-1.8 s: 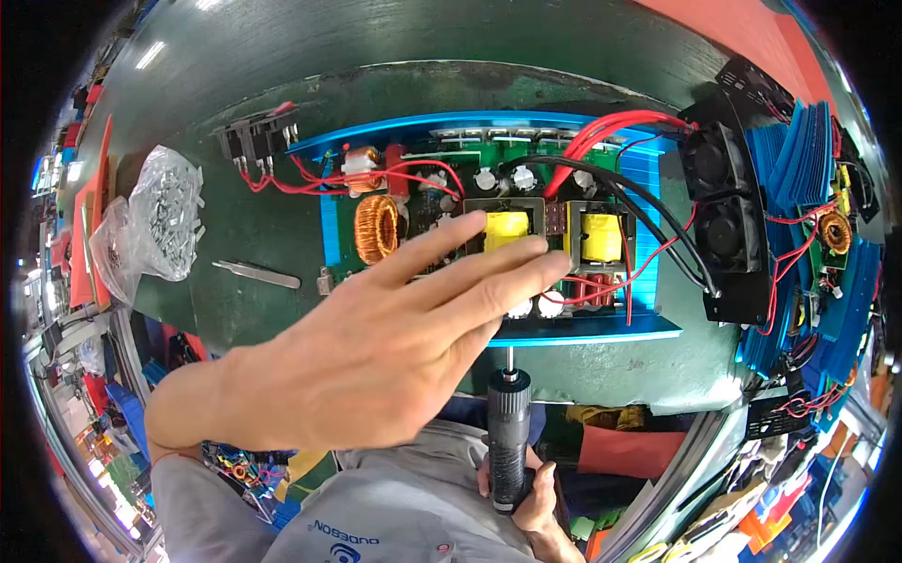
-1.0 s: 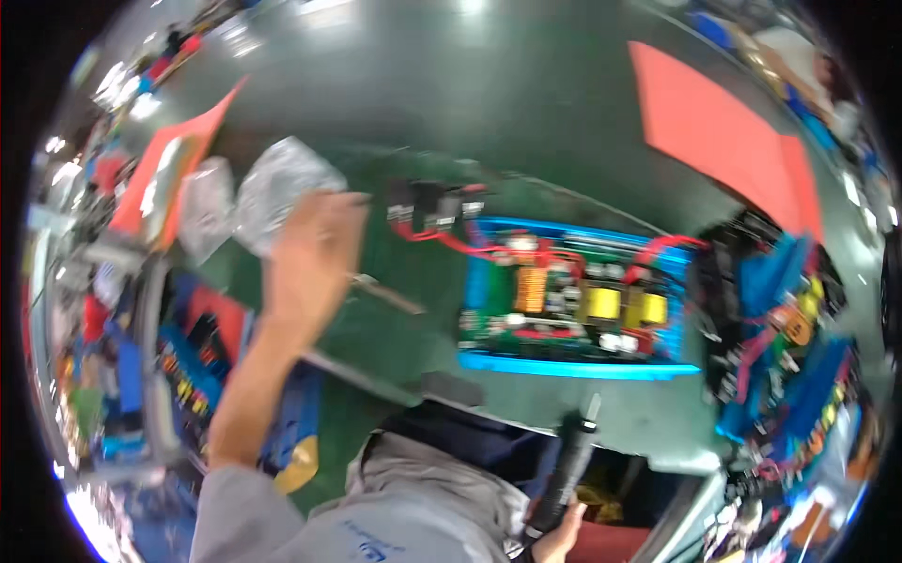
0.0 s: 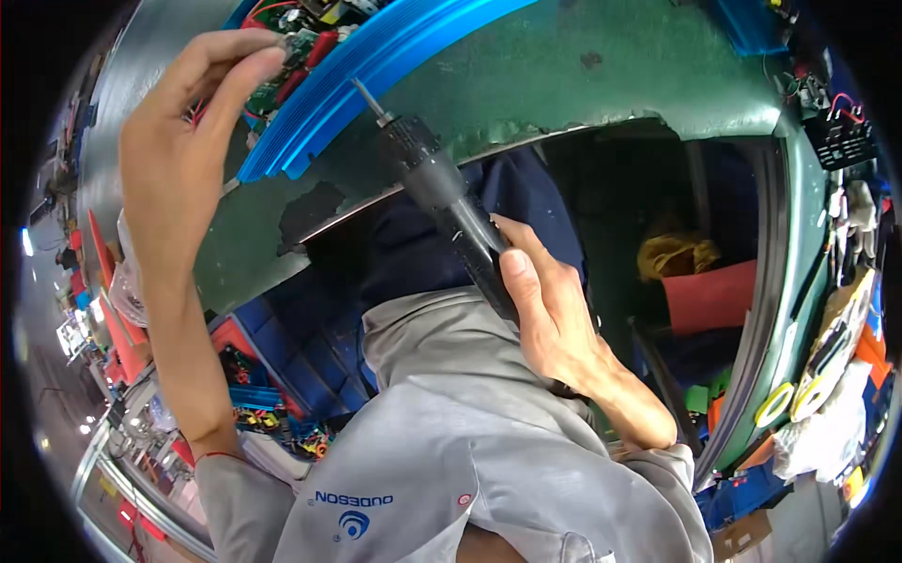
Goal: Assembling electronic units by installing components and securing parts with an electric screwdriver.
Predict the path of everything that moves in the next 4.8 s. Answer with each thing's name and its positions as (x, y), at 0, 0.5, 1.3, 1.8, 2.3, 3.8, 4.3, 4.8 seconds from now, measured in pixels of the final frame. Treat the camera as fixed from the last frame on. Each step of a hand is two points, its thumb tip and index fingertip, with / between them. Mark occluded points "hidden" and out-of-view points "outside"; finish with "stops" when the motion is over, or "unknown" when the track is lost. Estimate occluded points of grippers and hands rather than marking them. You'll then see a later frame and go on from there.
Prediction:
black electric screwdriver: (451, 208) (440, 199) (496, 237) (518, 247) (574, 230) (418, 221) (449, 244) (463, 251)
blue inverter unit: (345, 56) (350, 47) (343, 8) (351, 16) (310, 43) (310, 43) (310, 43) (320, 9)
left hand: (256, 64)/(266, 49) (288, 65)/(289, 53) (295, 137)/(324, 96) (339, 124)/(337, 82) (161, 182)/(155, 179) (138, 219)/(134, 221) (252, 134)/(238, 120) (292, 120)/(275, 116)
right hand: (507, 249)/(486, 221) (490, 243)/(479, 213) (560, 228)/(471, 274) (558, 250)/(486, 288) (616, 252)/(564, 243) (481, 239)/(450, 240) (498, 252)/(455, 269) (506, 265)/(459, 278)

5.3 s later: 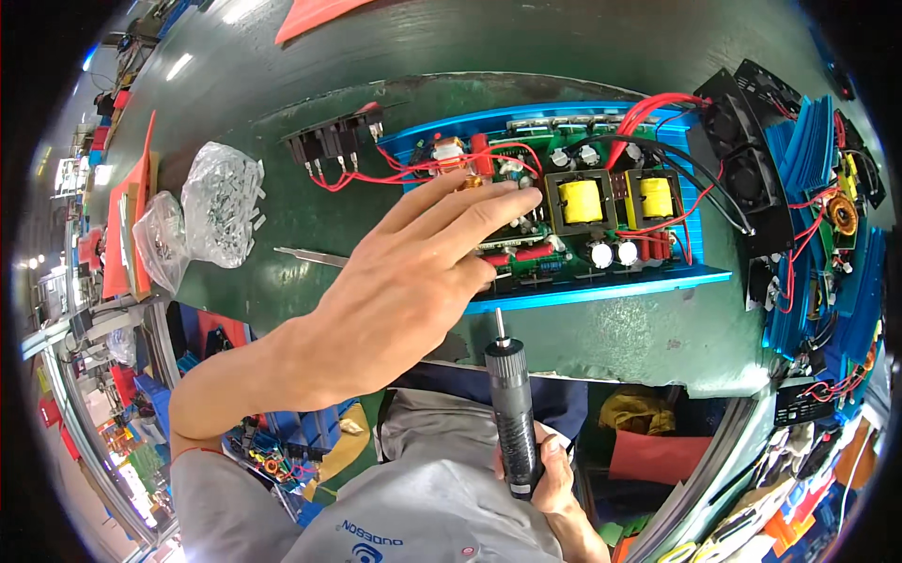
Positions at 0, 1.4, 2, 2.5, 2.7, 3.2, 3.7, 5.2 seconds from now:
black electric screwdriver: (513, 412) (547, 407) (524, 406) (550, 388) (552, 378) (551, 404) (632, 415) (735, 311)
blue inverter unit: (552, 208) (536, 204) outside outside outside stops
blue inverter unit: (825, 183) (825, 183) (825, 183) (825, 183) (825, 183) (839, 199) (844, 263) (569, 203)
left hand: (473, 289)/(469, 278) (516, 309)/(522, 287) (300, 5)/outside outside outside (831, 171)/(819, 178) (760, 305)/(770, 231) (468, 303)/(471, 256)
right hand: (550, 440)/(493, 422) (567, 447)/(533, 426) (546, 452)/(532, 416) (578, 439)/(549, 402) (576, 429)/(550, 395) (568, 460)/(551, 417) (618, 467)/(599, 451) (747, 306)/(731, 272)

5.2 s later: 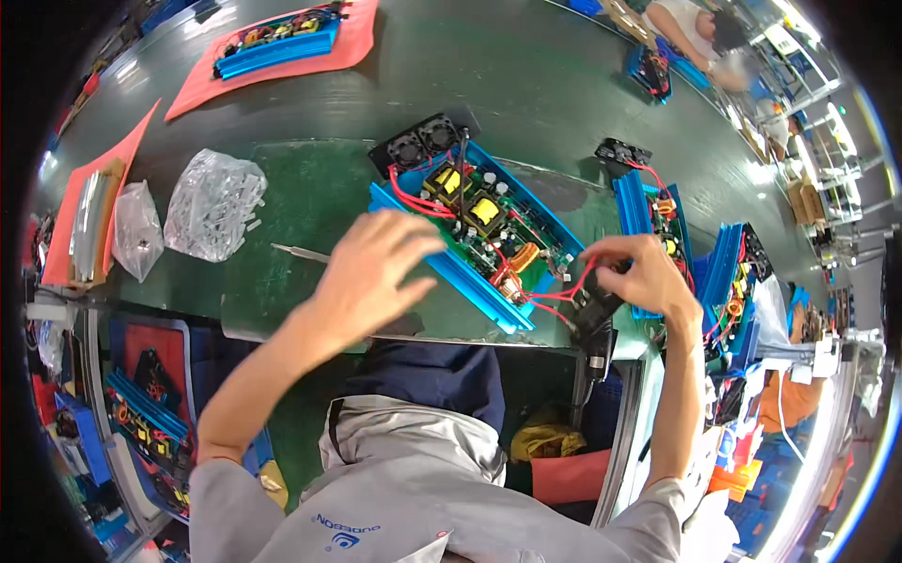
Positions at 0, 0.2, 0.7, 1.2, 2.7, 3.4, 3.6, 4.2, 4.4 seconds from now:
blue inverter unit: (479, 232) (483, 232) (472, 238) (462, 225) (455, 233) (464, 241) (457, 238) (446, 243) (448, 238)
left hand: (422, 286)/(432, 248) (408, 252)/(412, 223) (424, 283)/(412, 264) (377, 230)/(364, 196) (368, 238)/(349, 209) (381, 297)/(382, 272) (374, 301)/(373, 279) (353, 319)/(345, 298) (346, 318)/(341, 299)
right hand: (603, 274)/(589, 259) (586, 239)/(573, 228) (561, 235)/(556, 218) (481, 220)/(478, 194) (468, 219)/(452, 204) (532, 324)/(528, 305) (527, 315)/(522, 295) (576, 283)/(580, 276) (567, 275)/(578, 265)

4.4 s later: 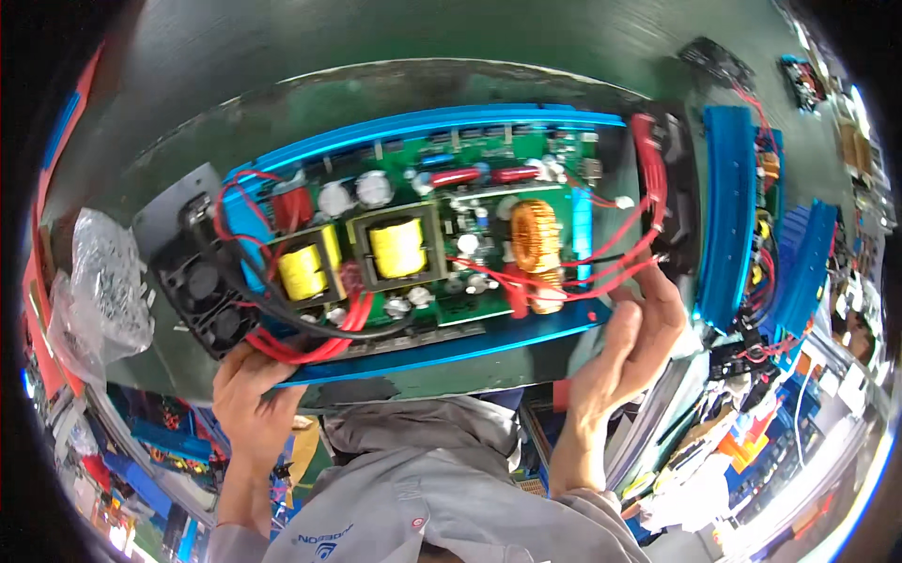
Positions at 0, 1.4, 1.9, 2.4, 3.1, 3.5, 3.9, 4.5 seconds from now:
black electric screwdriver: (667, 283) (667, 283) (667, 283) (667, 283) (667, 283) (667, 283) (650, 280) (433, 376)
blue inverter unit: (423, 242) (426, 205) stops
metal tweezers: hidden (178, 380) (184, 376) (175, 372) (171, 423) (254, 413) (327, 402) (364, 348)
small metal clamp strip: hidden hidden hidden hidden (289, 398) (381, 403) (422, 357) hidden
left hand: (303, 371)/(285, 367) (198, 339)/(194, 332) (204, 344)/(197, 338) (204, 343)/(200, 339) (197, 412)/(187, 372) (293, 408)/(284, 373) (355, 362)/(347, 356) (364, 306)/(349, 284)
right hand: (630, 308)/(648, 270) (140, 283)/(128, 281) (159, 239)/(148, 234) (135, 262)/(128, 254) (300, 405)/(278, 373) (422, 393)/(405, 363) (633, 346)/(673, 330) (441, 443)/(459, 404)

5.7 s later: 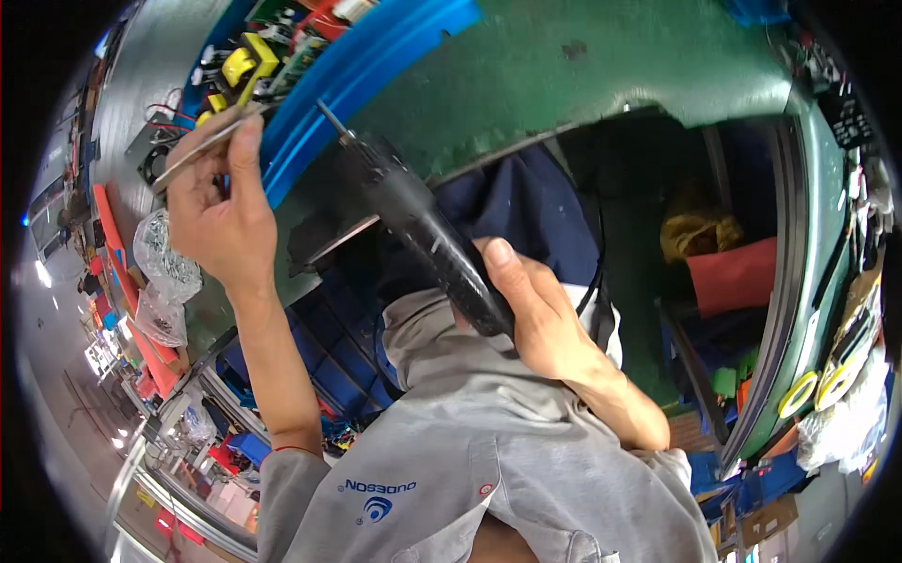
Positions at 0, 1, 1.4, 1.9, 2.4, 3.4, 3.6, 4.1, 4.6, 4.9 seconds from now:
black electric screwdriver: (427, 236) (515, 273) (490, 275) (469, 289) (468, 282) (487, 276) (487, 276) (488, 274) (485, 289) (642, 246)
metal tweezers: (209, 142) (268, 211) (266, 207) hidden hidden outside (245, 201) (330, 196) (332, 216) (195, 210)
small metal clamp strip: hidden (311, 113) (330, 118) hidden hidden hidden hidden hidden hidden hidden
left hand: (245, 126)/(230, 115) (310, 177)/(260, 149) (308, 180)/(265, 161) (218, 219)/(230, 206) outside outside (280, 123)/(248, 104) (327, 187)/(301, 143) (316, 210)/(312, 149) (231, 163)/(213, 116)
right hand: (495, 240)/(454, 281) (576, 266)/(496, 336) (519, 325)/(488, 326) (483, 341)/(482, 324) (484, 344)/(481, 317) (495, 336)/(488, 323) (494, 331)/(489, 320) (553, 265)/(485, 323) (537, 277)/(464, 341) (626, 301)/(621, 293)

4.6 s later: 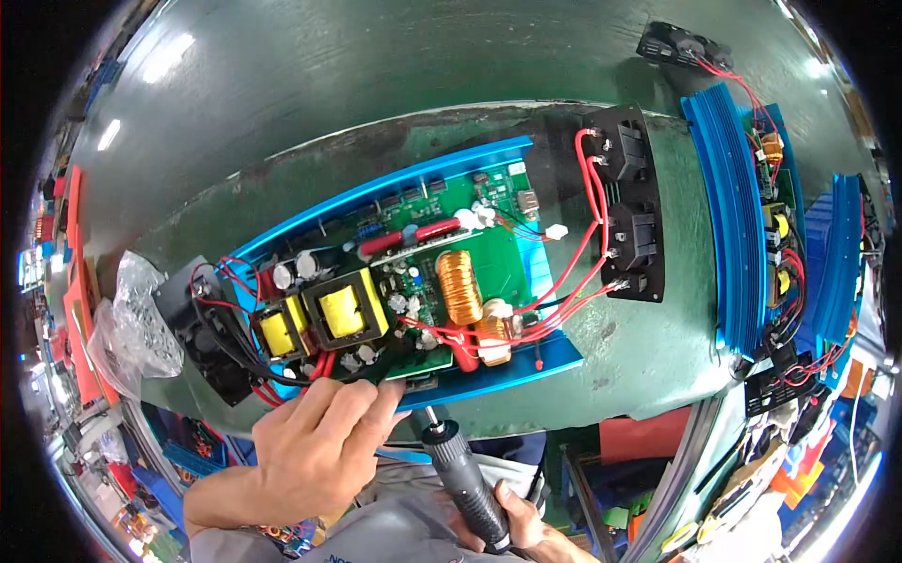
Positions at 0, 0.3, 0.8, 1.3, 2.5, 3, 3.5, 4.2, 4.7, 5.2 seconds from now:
black electric screwdriver: (467, 483) (581, 464) (671, 337) (666, 332) stops
blue inverter unit: outside outside outside outside outside (877, 280) (861, 277) hidden (874, 300) (874, 292)
metal tweezers: (397, 455) (298, 457) (238, 297) hidden hidden hidden hidden hidden hidden hidden
left hand: (369, 429)/(386, 389) (309, 383)/(311, 348) (272, 241)/(275, 208) (146, 353)/(142, 342) (223, 363)/(220, 353) (220, 349)/(218, 338) (216, 358)/(210, 346) (176, 331)/(170, 320) (161, 315)/(152, 306) (143, 332)/(139, 323)
right hand: (509, 484)/(435, 505) (560, 496)/(556, 486) (632, 406)/(686, 362) (755, 386)/(785, 332) outside (860, 323)/(881, 305) (848, 325)/(867, 297) (614, 372)/(644, 366) (854, 330)/(875, 320) (862, 328)/(877, 314)

